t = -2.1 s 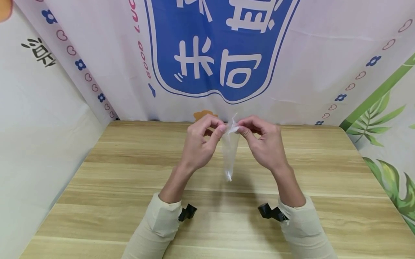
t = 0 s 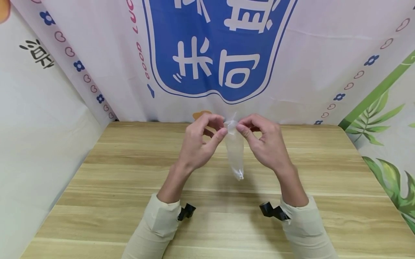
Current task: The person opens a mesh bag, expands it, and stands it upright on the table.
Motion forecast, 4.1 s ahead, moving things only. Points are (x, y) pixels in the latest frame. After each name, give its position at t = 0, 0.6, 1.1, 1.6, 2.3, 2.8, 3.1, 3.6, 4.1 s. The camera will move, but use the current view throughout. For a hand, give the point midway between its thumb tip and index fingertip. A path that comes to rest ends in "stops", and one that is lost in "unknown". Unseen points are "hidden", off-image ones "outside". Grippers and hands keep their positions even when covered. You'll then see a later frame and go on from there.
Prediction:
white translucent mesh drawstring bag: (235, 147) (227, 145) (229, 142) (223, 142) (232, 145) (238, 144) (234, 145) (228, 143) (233, 140)

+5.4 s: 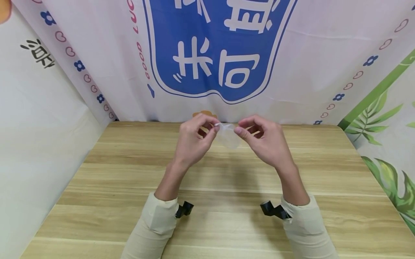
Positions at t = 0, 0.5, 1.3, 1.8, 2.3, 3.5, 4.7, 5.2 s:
left hand: (212, 126) (215, 128) (217, 129) (216, 129) (217, 128) (216, 133) (219, 131) (219, 130)

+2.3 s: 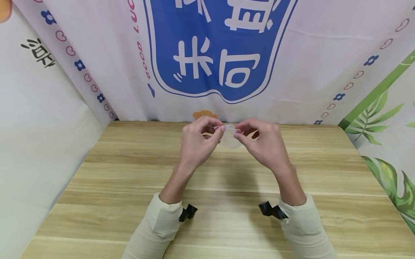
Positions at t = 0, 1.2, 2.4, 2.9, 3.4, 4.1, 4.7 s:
right hand: (230, 132) (231, 129) (236, 125) (238, 125) (241, 125) (239, 124) (233, 125)

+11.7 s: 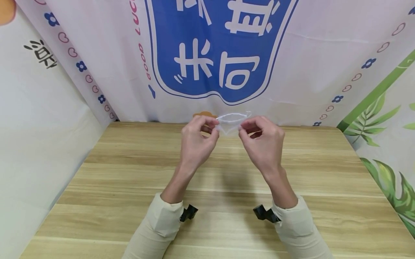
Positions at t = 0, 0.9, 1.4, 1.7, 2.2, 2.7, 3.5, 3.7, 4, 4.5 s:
left hand: (212, 128) (221, 132) (218, 129) (211, 125) (213, 126) (213, 125) (218, 130) (214, 129) stops

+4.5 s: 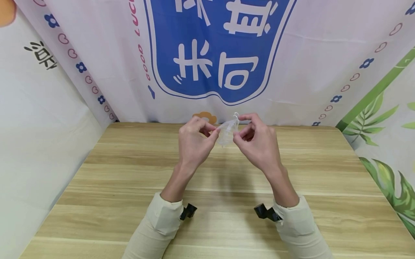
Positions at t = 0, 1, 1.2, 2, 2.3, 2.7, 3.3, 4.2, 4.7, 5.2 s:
white translucent mesh drawstring bag: (228, 131) (226, 127) (226, 127) (227, 120) (227, 119) (225, 114) (222, 111) (232, 111) (232, 114) (232, 117)
left hand: (211, 130) (212, 126) (212, 125) (213, 118) (213, 118) (214, 119) (206, 115) (213, 119) (213, 122) (216, 126)
right hand: (232, 126) (227, 128) (229, 127) (233, 123) (228, 128) (222, 134) (228, 125) (238, 120) stops

